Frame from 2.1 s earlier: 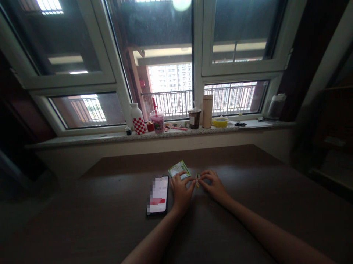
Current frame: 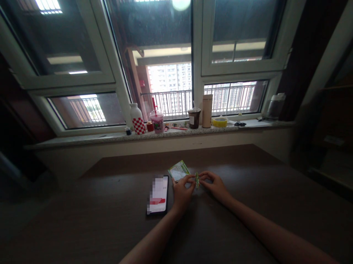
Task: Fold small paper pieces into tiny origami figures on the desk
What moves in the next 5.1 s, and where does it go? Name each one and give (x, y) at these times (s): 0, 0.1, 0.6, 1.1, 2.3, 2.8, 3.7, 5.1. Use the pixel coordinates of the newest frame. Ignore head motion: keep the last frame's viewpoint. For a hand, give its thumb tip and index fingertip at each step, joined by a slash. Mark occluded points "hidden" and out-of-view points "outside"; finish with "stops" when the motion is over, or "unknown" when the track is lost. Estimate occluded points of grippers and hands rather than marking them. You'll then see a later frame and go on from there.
right hand: (199, 180)/(200, 177) (199, 181)/(199, 176) (199, 181)/(198, 175) (200, 182)/(200, 179) (199, 182)/(201, 179) (199, 180)/(198, 181) (198, 181)/(198, 181) (200, 182)/(198, 185)

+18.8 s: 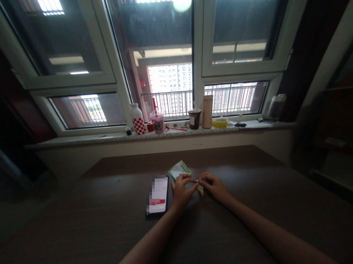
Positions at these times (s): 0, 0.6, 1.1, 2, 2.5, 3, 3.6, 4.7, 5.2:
left hand: (198, 183)/(197, 183) (196, 182)/(196, 183) (197, 184)/(197, 184) (197, 185)/(198, 184) (195, 183)/(195, 183) (193, 185)/(195, 185) (192, 181)/(194, 181) (193, 182)/(193, 182) (189, 178)/(190, 181)
right hand: (198, 181)/(199, 183) (198, 182)/(199, 183) (197, 184)/(199, 185) (200, 183)/(201, 185) (198, 183)/(199, 184) (196, 185)/(197, 186) (199, 181)/(199, 183) (197, 182)/(198, 182) (194, 186)/(197, 189)

